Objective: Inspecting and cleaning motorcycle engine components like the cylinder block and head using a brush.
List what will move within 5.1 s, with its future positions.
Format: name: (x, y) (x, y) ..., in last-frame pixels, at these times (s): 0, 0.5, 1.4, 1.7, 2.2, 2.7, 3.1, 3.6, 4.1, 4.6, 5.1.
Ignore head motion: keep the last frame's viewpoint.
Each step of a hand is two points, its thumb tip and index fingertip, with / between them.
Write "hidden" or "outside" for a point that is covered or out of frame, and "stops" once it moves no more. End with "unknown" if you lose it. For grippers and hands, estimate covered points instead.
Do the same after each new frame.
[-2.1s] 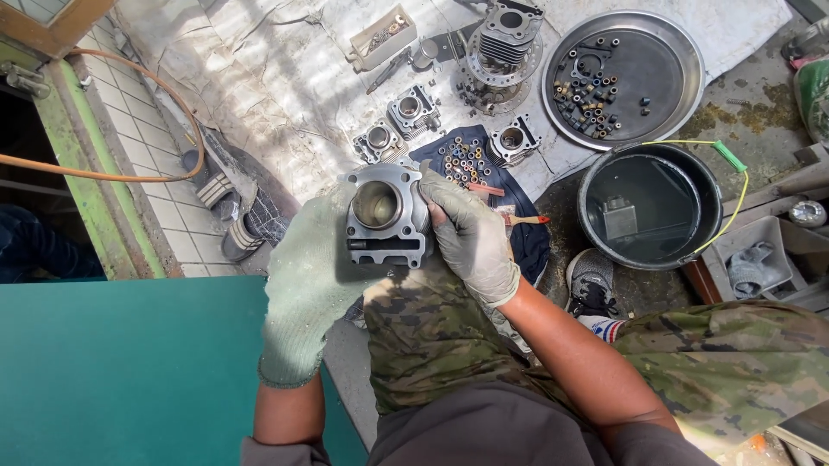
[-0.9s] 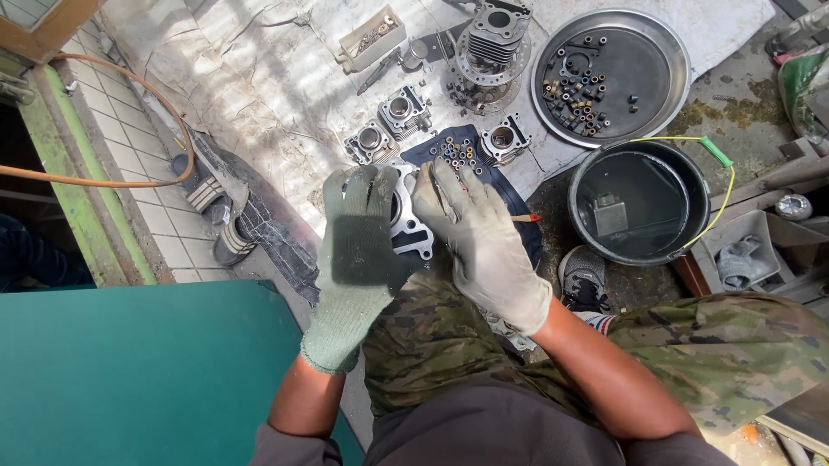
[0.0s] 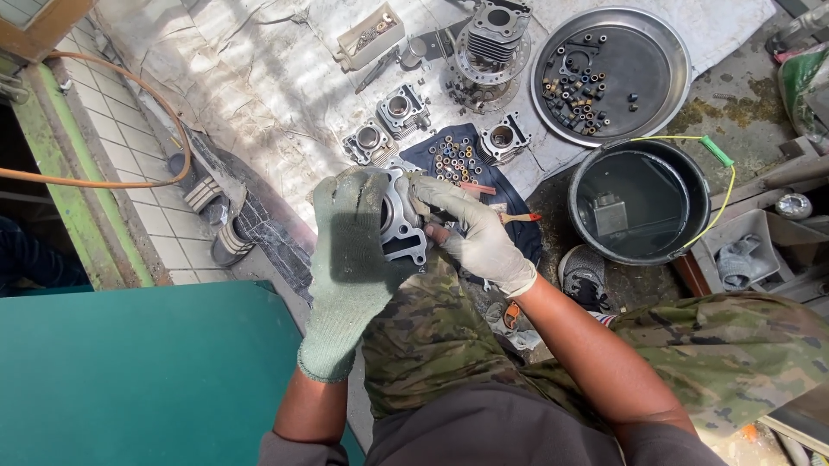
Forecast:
worn tan sandpaper scrap: (417, 198) (416, 184) (412, 189) (411, 194) (429, 210) (436, 206) (429, 182) (410, 184) (406, 187) (418, 177) (421, 189)
left hand: (426, 245)/(389, 166) (427, 238)/(395, 161) (423, 255)/(389, 166) (425, 245)/(393, 163) (423, 241)/(386, 166) (426, 233)/(387, 162) (429, 230)/(388, 162) (430, 237)/(392, 165) (416, 240)/(390, 170) (441, 260)/(400, 173) (436, 253)/(404, 170)
right hand: (415, 224)/(411, 189) (419, 199)/(412, 185) (435, 203)/(412, 188) (438, 205)/(406, 194) (441, 221)/(436, 202) (441, 198)/(438, 190) (442, 188)/(438, 186) (425, 212)/(405, 196) (420, 208)/(399, 191) (438, 235)/(410, 199) (436, 246)/(421, 213)

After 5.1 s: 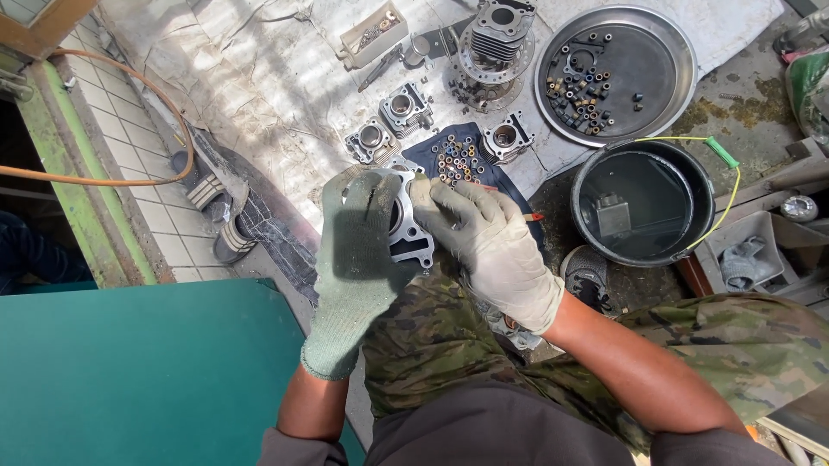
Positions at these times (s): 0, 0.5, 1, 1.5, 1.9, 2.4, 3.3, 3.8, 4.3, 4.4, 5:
worn tan sandpaper scrap: (420, 190) (416, 179) (418, 199) (422, 181) (419, 179) (449, 168) (410, 187) (416, 189) (421, 190) (425, 179) (417, 184)
left hand: (435, 254)/(403, 171) (433, 233)/(402, 166) (428, 240)/(394, 168) (424, 234)/(397, 159) (422, 238)/(399, 166) (423, 256)/(403, 185) (420, 240)/(387, 187) (452, 241)/(401, 167) (429, 246)/(397, 170) (433, 235)/(399, 163) (438, 248)/(383, 169)
right hand: (435, 248)/(420, 214) (434, 218)/(409, 182) (454, 246)/(404, 213) (434, 233)/(403, 193) (434, 238)/(404, 190) (457, 184)/(444, 166) (432, 240)/(401, 190) (438, 225)/(409, 184) (456, 239)/(414, 198) (455, 229)/(414, 188) (451, 237)/(407, 195)

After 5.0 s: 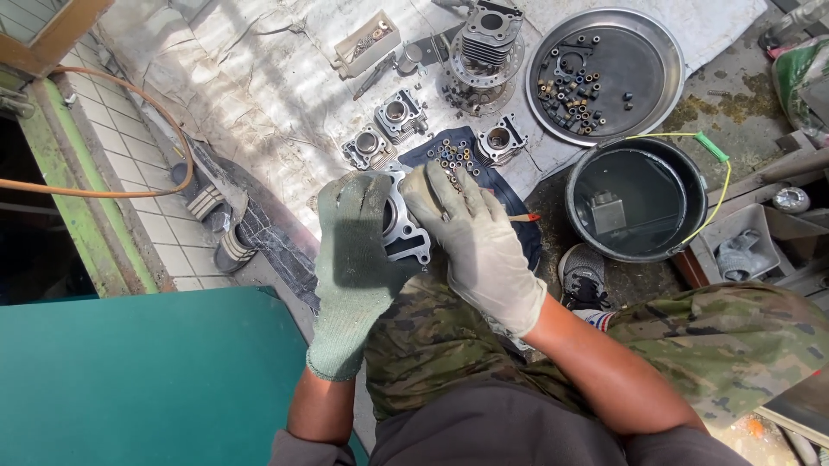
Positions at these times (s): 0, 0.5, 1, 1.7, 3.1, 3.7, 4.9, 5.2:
silver finned cylinder block: (396, 217) (398, 217) (392, 223) (393, 218) (392, 213) (370, 216) (287, 234) (275, 237)
worn tan sandpaper scrap: (413, 184) (418, 192) (433, 209) (405, 201) (442, 206) (468, 258) stops
left hand: (435, 246)/(380, 171) (427, 232)/(382, 168) (410, 236)/(374, 188) (407, 249)/(390, 187) (420, 244)/(379, 186) (384, 248)/(353, 197) (333, 268)/(242, 250) (321, 281)/(222, 257)
right hand: (448, 236)/(404, 195) (456, 244)/(408, 198) (416, 236)/(410, 211) (411, 208)/(397, 180) (459, 229)/(442, 212) (524, 220)/(521, 211) (496, 238)/(494, 235) (476, 241)/(478, 237)

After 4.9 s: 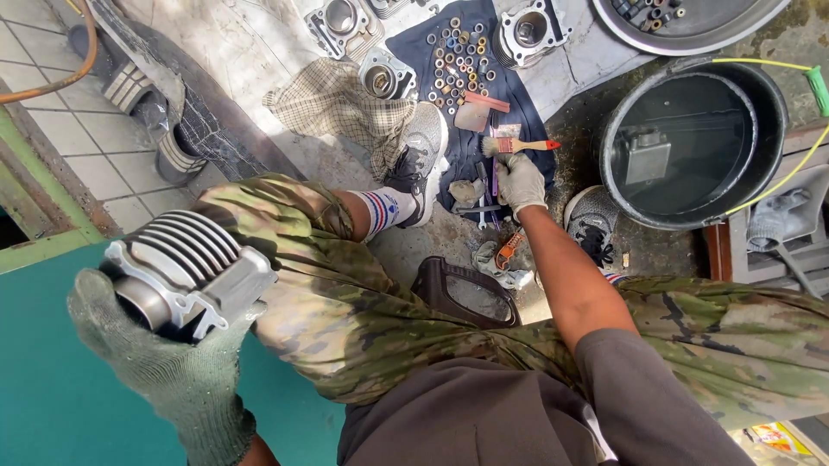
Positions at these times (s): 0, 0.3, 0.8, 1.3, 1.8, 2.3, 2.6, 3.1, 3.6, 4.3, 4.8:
silver finned cylinder block: (189, 274) (178, 264) (193, 271) (194, 272) (218, 306) (266, 344) (292, 421) (375, 257) (379, 247) (371, 261) (366, 273)
worn tan sandpaper scrap: (465, 193) (465, 193) (445, 182) (451, 159) (451, 159) hidden hidden hidden hidden hidden hidden
grey sandpaper piece: hidden hidden hidden (475, 174) (500, 163) (436, 211) (398, 348) (395, 286) (399, 263) (398, 262) (400, 228)
left hand: (271, 312)/(107, 330) (260, 312)/(80, 333) (261, 275)/(94, 278) (264, 274)/(108, 279) (286, 286)/(154, 302) (338, 362)/(236, 327) (178, 370)/(249, 429) (388, 286)/(356, 204) (399, 300)/(365, 196) (403, 315)/(349, 234) (398, 304)/(337, 229)
right hand: (501, 167)/(499, 162) (476, 174)/(479, 166) (475, 188)/(467, 173) (483, 177)/(483, 176) (506, 164)/(521, 170) (458, 232)/(437, 183) (427, 408)/(391, 318) (427, 299)/(407, 274) (411, 255)/(412, 254) (423, 280)/(384, 270) (429, 244)/(393, 235)

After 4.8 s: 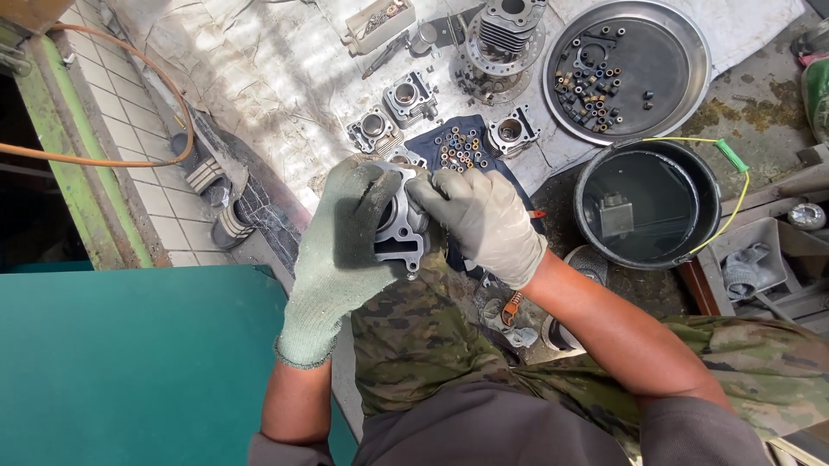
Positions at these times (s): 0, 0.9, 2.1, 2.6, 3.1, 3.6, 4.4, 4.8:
silver finned cylinder block: (395, 224) (398, 225) (373, 222) (382, 231) (393, 226) (391, 216) (383, 218) (379, 216)
grey sandpaper piece: (420, 185) (423, 218) (419, 241) (417, 216) (424, 231) (397, 250) (396, 253) (402, 245)
left hand: (416, 259)/(380, 183) (416, 249)/(375, 190) (378, 213)/(331, 180) (391, 193)/(347, 170) (400, 182)/(363, 169) (398, 178)/(355, 157) (403, 238)/(325, 210) (395, 226)/(336, 211)
right hand: (439, 201)/(415, 186) (430, 220)/(423, 215) (448, 260)/(423, 243) (449, 225)/(416, 209) (450, 244)/(427, 232) (417, 285)/(390, 266) (417, 272)/(394, 259) (417, 274)/(395, 265)

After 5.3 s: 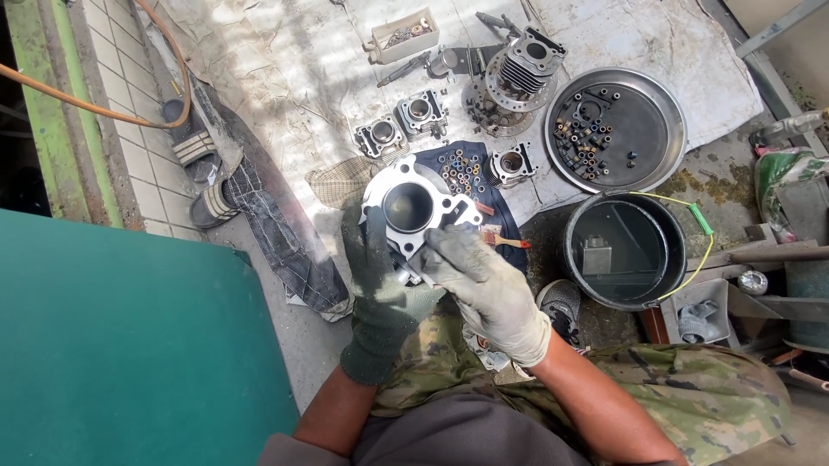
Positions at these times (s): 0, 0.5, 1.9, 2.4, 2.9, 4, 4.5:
silver finned cylinder block: (414, 217) (407, 213) (410, 236) (408, 234) (426, 226) (418, 221) (426, 220)
grey sandpaper piece: (429, 252) (433, 231) (436, 202) (425, 221) (435, 236) (443, 199) (470, 181)
left hand: (432, 242)/(376, 204) (376, 219)/(370, 188) (370, 209)/(364, 195) (412, 168)/(402, 153) (429, 168)/(418, 155) (432, 238)/(387, 190) (417, 228)/(395, 193)
right hand: (444, 277)/(430, 263) (453, 278)/(431, 230) (449, 219)/(438, 201) (409, 274)/(415, 216) (449, 259)/(433, 243) (461, 208)/(455, 188) (485, 194)/(481, 183)

